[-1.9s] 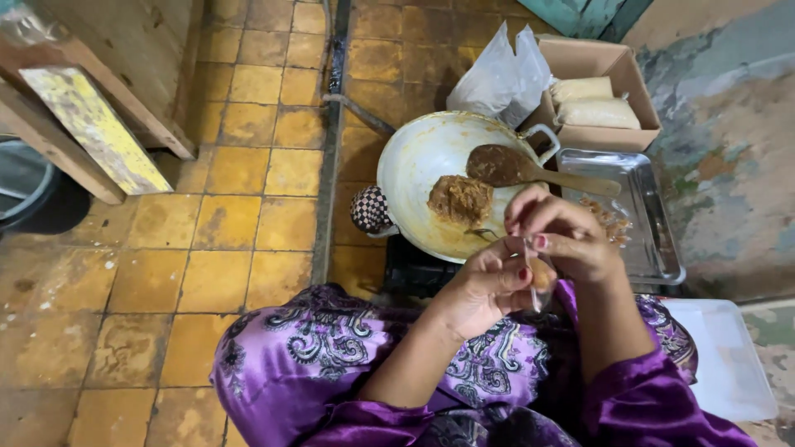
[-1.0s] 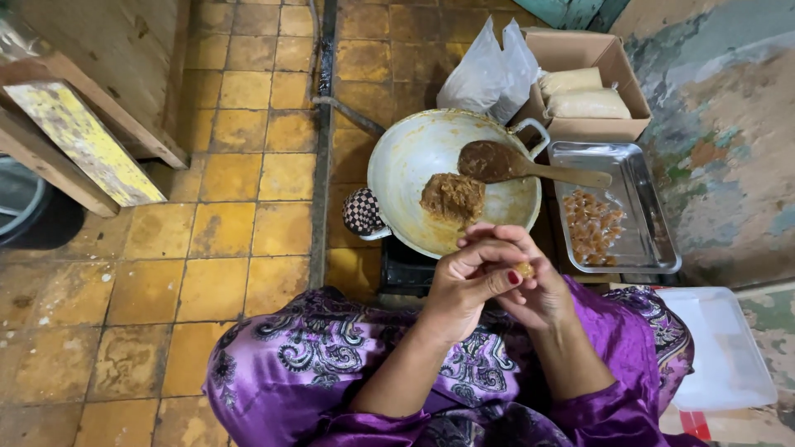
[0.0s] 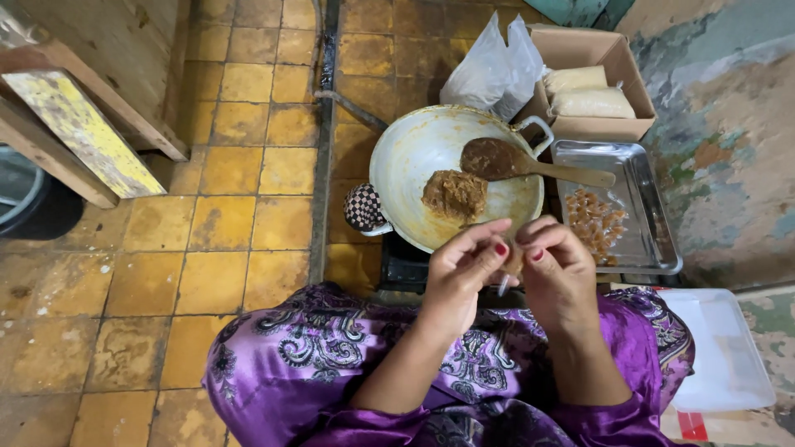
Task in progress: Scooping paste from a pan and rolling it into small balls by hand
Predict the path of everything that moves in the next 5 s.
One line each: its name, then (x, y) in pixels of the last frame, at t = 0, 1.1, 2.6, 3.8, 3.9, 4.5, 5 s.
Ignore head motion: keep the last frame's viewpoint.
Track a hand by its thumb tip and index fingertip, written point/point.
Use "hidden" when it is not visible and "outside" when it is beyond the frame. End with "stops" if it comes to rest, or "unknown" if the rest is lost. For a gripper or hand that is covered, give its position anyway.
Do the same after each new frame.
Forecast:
paste piece wrapped in clear plastic: (513, 258) (509, 251) (508, 244) (510, 250) (510, 251) (502, 232) (498, 232)
left hand: (504, 246)/(508, 224) (497, 236)/(502, 234) (507, 248)/(506, 228) (506, 255)/(506, 242) (505, 256)/(506, 244) (491, 238)/(492, 222) (487, 242)/(480, 220)
right hand: (525, 250)/(525, 255) (519, 226)/(513, 240) (516, 253)/(514, 244) (516, 254)/(513, 249) (518, 256)/(512, 251) (511, 237)/(512, 217) (517, 237)/(513, 229)

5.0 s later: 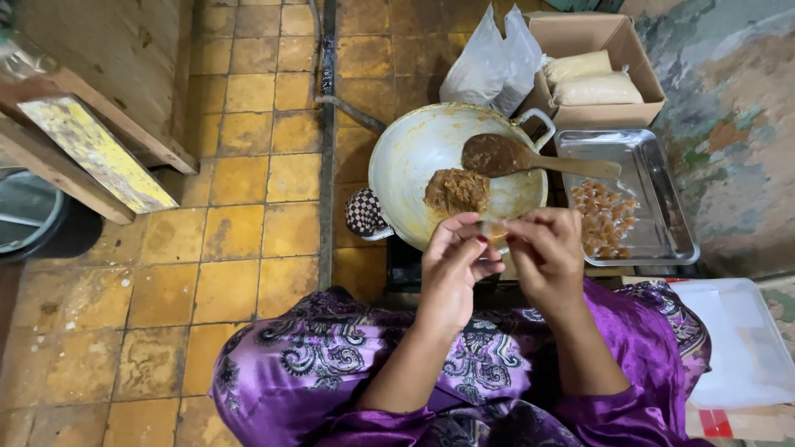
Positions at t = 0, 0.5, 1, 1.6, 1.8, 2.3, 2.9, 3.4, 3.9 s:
paste piece wrapped in clear plastic: (493, 230) (502, 244) (501, 251) (505, 250) (501, 246) hidden hidden hidden hidden
small clear plastic wrapper: hidden hidden hidden hidden hidden hidden hidden (712, 351) (658, 265)
left hand: (483, 241)/(476, 218) (497, 252)/(496, 239) (494, 257)/(495, 247) (499, 255)/(500, 248) (497, 251)/(498, 240) (471, 235)/(469, 218) (443, 221)/(442, 209) (446, 222)/(446, 213) (543, 274)/(528, 235)
right hand: (513, 234)/(507, 226) (509, 252)/(506, 245) (506, 257)/(504, 253) (509, 258)/(505, 253) (504, 252)/(501, 247) (675, 200)/(679, 188) (673, 336)/(688, 316) (719, 332)/(720, 334) (665, 269)/(665, 268)

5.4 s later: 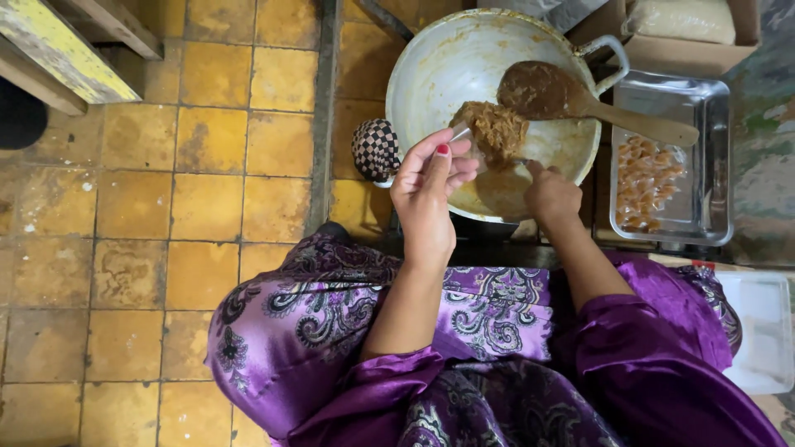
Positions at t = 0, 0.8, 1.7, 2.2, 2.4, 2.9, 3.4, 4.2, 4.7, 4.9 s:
small metal spoon: (523, 163) (520, 171) (503, 174) (501, 171) (504, 174) (506, 179) (497, 176) (499, 177) (510, 185) (497, 182)
small clear plastic wrapper: (461, 139) (433, 159) (431, 155) (370, 155) (359, 154) (367, 157) (373, 157) stops
small portion of brown paste: hidden hidden (491, 176) (494, 171) (497, 173) (500, 180) (491, 178) (492, 178) (504, 186) (489, 182)
left hand: (443, 150)/(448, 133) (432, 161)/(432, 150) (434, 160)/(433, 146) (370, 156)/(367, 145) (361, 158)/(361, 150) (370, 157)/(370, 149) (374, 159)/(376, 150) (376, 161)/(379, 151) stops
right hand: (535, 185)/(528, 163) (535, 182)/(529, 173) (519, 188)/(510, 177) (515, 183)/(512, 179) (518, 183)/(520, 184) (519, 190)/(524, 192) (508, 191)/(509, 193) (514, 192)/(517, 192) (529, 197)/(531, 200) (506, 198)/(507, 194)

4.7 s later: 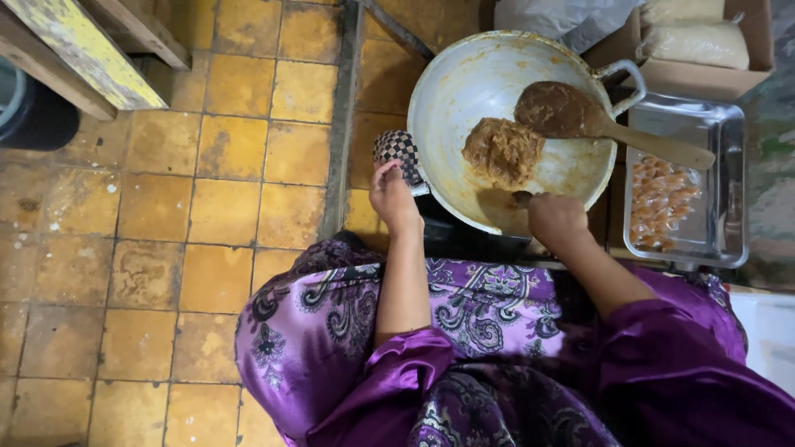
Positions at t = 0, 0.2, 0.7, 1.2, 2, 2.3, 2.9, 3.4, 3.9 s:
small metal spoon: (524, 197) (511, 195) (498, 188) (497, 192) (502, 199) (502, 199) (505, 200) (503, 207) (507, 213)
small portion of brown paste: (518, 199) (503, 195) (491, 189) (489, 194) (492, 203) (493, 200) (496, 203) (492, 209) (498, 213)
right hand: (543, 210)/(544, 213) (520, 210)/(521, 207) (511, 204)/(512, 199) (512, 211)/(514, 201) (522, 217)/(513, 207) (511, 214)/(521, 209) (523, 227)/(518, 208) (525, 230)/(514, 219) (529, 233)/(513, 224)

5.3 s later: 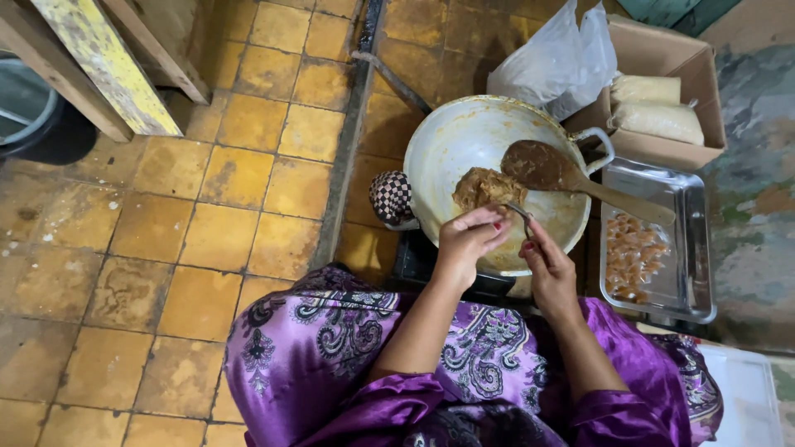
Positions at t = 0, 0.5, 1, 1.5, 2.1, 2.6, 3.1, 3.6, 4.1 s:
small metal spoon: (520, 214) (520, 227) (521, 232) (525, 231) (536, 226) (541, 207) (519, 217) (508, 227) (516, 218)
small clear plastic wrapper: (496, 216) (490, 216) (486, 215) (479, 212) (480, 211) (486, 207) (481, 213) stops
left hand: (500, 226)/(496, 209) (498, 224)/(489, 196) (490, 225)/(484, 196) (487, 227)/(481, 196) (487, 224)/(482, 197) (484, 222)/(476, 191) (480, 228)/(469, 198) (484, 227)/(475, 198) (482, 228)/(466, 193)
right hand: (527, 248)/(531, 219) (527, 254)/(533, 226) (526, 260)/(532, 235) (528, 256)/(535, 233) (542, 249)/(547, 227) (555, 241)/(551, 213) (531, 246)/(526, 226) (517, 257)/(512, 231) (527, 255)/(524, 225)

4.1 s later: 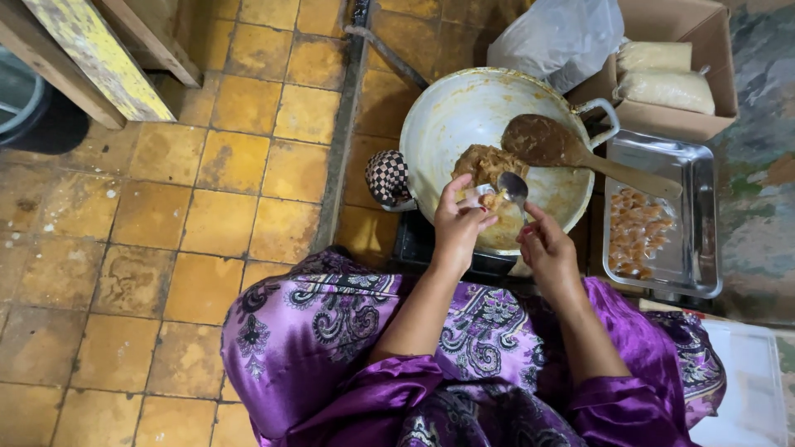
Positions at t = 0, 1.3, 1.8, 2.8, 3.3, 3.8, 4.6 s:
small metal spoon: (518, 197) (529, 221) hidden hidden hidden hidden hidden
small clear plastic wrapper: (484, 199) (492, 200) (502, 209) (519, 226) (513, 231) (527, 213) (533, 242)
small portion of brown paste: (492, 201) (501, 201) (509, 203) (523, 227) (517, 232) (533, 214) (536, 241)
left hand: (483, 209)/(465, 173) (488, 207)/(481, 179) (490, 204)/(495, 187) (507, 216)/(512, 208) (501, 220)/(513, 212) (510, 220)/(523, 196) (532, 255)/(542, 217)
right hand: (529, 235)/(526, 205) (539, 243)/(545, 228) (527, 218)/(528, 202) (539, 237)/(529, 214) (539, 240)/(526, 223) (544, 230)/(539, 203) (555, 265)/(564, 224)

